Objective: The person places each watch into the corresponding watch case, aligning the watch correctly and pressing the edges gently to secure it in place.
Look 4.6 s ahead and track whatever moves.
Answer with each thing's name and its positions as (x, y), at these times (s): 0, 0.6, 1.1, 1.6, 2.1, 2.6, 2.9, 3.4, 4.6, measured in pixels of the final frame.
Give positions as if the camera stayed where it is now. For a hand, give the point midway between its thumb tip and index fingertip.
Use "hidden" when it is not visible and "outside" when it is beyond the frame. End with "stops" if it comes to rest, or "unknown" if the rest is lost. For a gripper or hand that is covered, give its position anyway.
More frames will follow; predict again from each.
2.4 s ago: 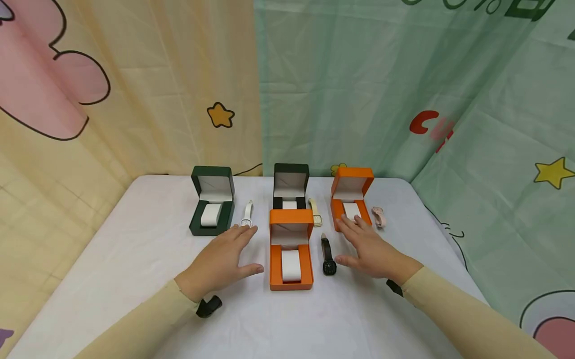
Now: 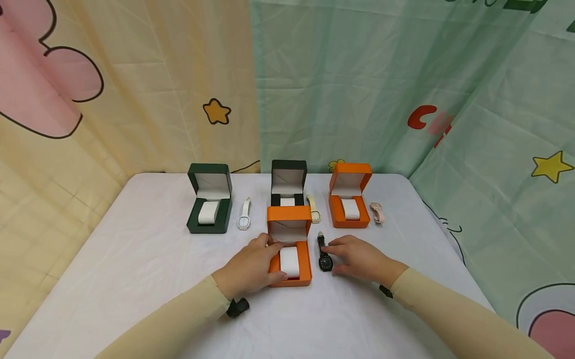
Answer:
right hand: (326, 264) (324, 264) (322, 267) (323, 266) (323, 264) (321, 261) (321, 260) (320, 260) (313, 263)

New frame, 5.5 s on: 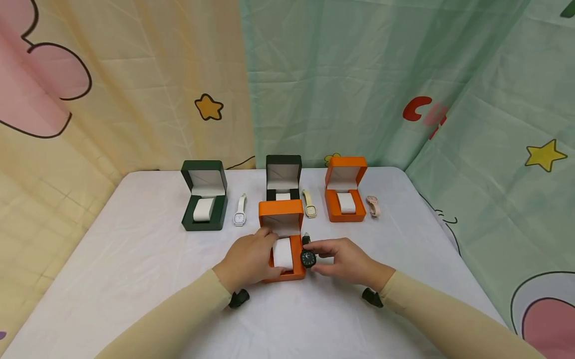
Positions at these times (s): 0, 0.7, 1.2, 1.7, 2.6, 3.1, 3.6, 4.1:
black wristwatch: (308, 258) (308, 257) (309, 254) (309, 252) (307, 248) (305, 247) stops
white watch cushion: (282, 253) (282, 248) (282, 246) (283, 244) (286, 242) stops
left hand: (278, 258) (278, 251) (279, 248) (279, 244) (282, 242) stops
right hand: (306, 261) (306, 259) (307, 257) (307, 254) (304, 250) (302, 249) (301, 250) (299, 240)

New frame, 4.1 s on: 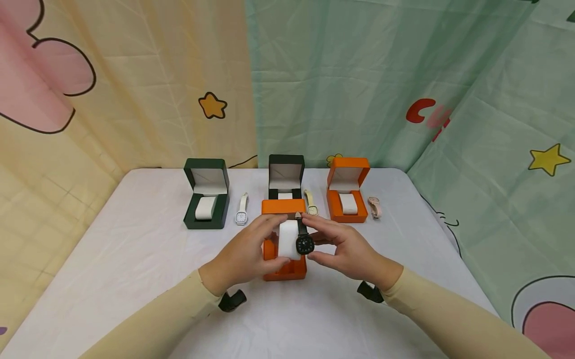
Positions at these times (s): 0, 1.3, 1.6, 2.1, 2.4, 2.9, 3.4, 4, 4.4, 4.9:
black wristwatch: (305, 244) (305, 236) (305, 235) (306, 232) (306, 231) (304, 231) (305, 231) (302, 230) (302, 228) (298, 225)
white watch cushion: (289, 239) (289, 232) (289, 231) (290, 230) (291, 229) (290, 229) (290, 232) (289, 230) stops

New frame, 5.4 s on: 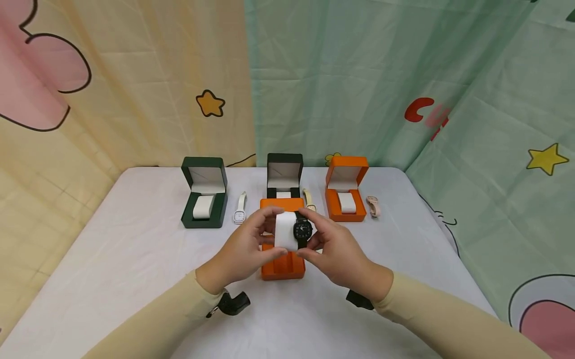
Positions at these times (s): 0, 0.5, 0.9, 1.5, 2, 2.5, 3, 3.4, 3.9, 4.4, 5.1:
right hand: (296, 233) (296, 230) (296, 232) (297, 235) (297, 236) (295, 236) (294, 235) (293, 234) (291, 238) (290, 238) (289, 242)

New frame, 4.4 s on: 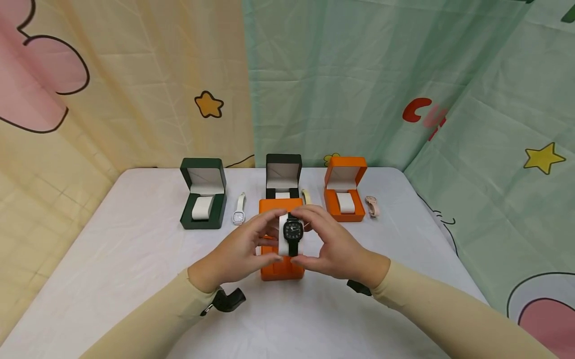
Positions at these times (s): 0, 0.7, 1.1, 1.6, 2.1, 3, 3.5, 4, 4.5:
black wristwatch: (293, 229) (291, 231) (290, 232) (288, 231) (288, 233) (284, 237) (282, 239) stops
white watch cushion: (290, 234) (290, 236) (289, 236) (288, 235) (286, 237) (284, 244) (282, 246) stops
left hand: (283, 236) (283, 237) (282, 238) (281, 238) (279, 238) (276, 245) (275, 246) (273, 250) (274, 251)
right hand: (289, 238) (288, 242) (287, 241) (289, 237) (289, 240) (287, 245) (284, 247) (284, 249) (285, 252)

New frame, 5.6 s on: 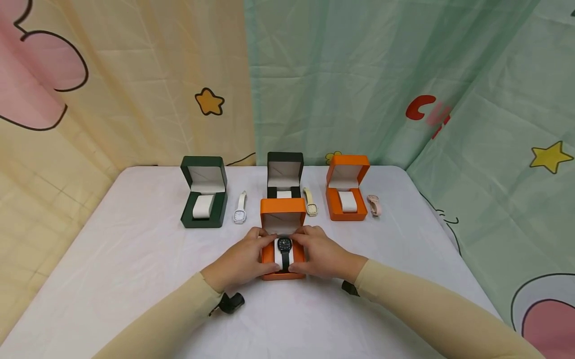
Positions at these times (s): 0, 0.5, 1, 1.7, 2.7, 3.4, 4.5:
left hand: (276, 254) (276, 256) (276, 256) (267, 250) (267, 205) (267, 207) (267, 214)
right hand: (286, 255) (285, 255) (286, 256) (292, 251) (297, 201) (295, 204) (296, 211)

